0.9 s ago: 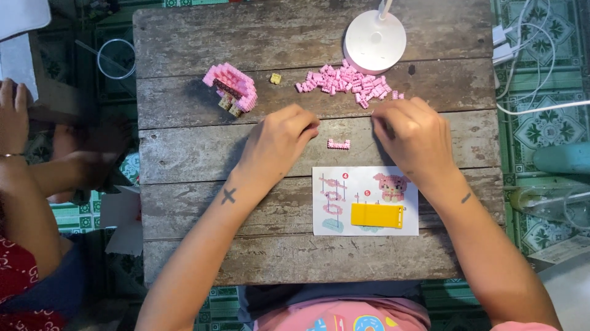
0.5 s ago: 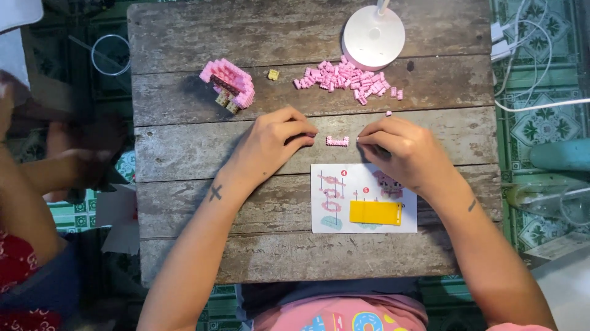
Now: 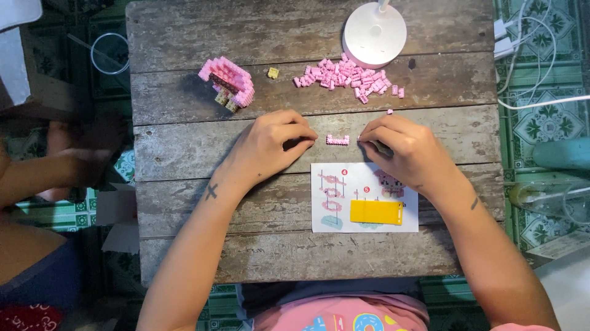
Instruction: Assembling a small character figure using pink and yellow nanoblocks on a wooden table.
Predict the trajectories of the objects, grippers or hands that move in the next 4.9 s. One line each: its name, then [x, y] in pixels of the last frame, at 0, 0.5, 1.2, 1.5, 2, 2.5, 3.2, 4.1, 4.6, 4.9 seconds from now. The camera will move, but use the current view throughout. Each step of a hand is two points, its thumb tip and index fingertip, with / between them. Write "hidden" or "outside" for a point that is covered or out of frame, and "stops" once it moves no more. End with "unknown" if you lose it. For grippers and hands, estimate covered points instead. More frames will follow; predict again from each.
left hand: [310, 142]/[315, 139] [318, 145]/[325, 140] [320, 144]/[329, 143] [324, 147]/[330, 133] [315, 145]/[319, 140] [327, 149]/[326, 143] [325, 150]/[333, 138] [331, 148]/[333, 136] [317, 136]/[319, 131] [315, 136]/[316, 133]
right hand: [367, 144]/[364, 141] [357, 140]/[357, 139] [358, 142]/[356, 143] [354, 146]/[356, 143] [336, 143]/[332, 135] [337, 146]/[333, 141] [339, 146]/[337, 143] [339, 139]/[336, 142] [334, 159]/[334, 143] [336, 165]/[338, 151]

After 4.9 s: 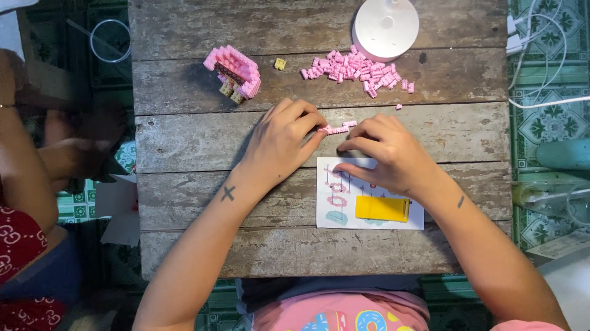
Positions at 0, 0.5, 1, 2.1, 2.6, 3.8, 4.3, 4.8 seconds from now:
pink nanoblock strip: [338, 129] [337, 152] stops
tiny pink brick: hidden hidden [373, 93] [366, 109] [362, 112] [366, 116] [364, 111] [364, 111]
left hand: [320, 131]/[321, 127] [322, 150]/[321, 148] [328, 99]/[336, 89] [353, 117]/[352, 104] [356, 123]/[352, 109] [356, 124]/[357, 115] [356, 118]/[354, 103] [356, 120]/[357, 108]
right hand: [341, 160]/[343, 147] [351, 146]/[377, 158] [380, 95]/[386, 91] [361, 116]/[366, 99] [355, 121]/[366, 106] [354, 125]/[362, 109] [361, 117]/[368, 103] [361, 117]/[366, 109]

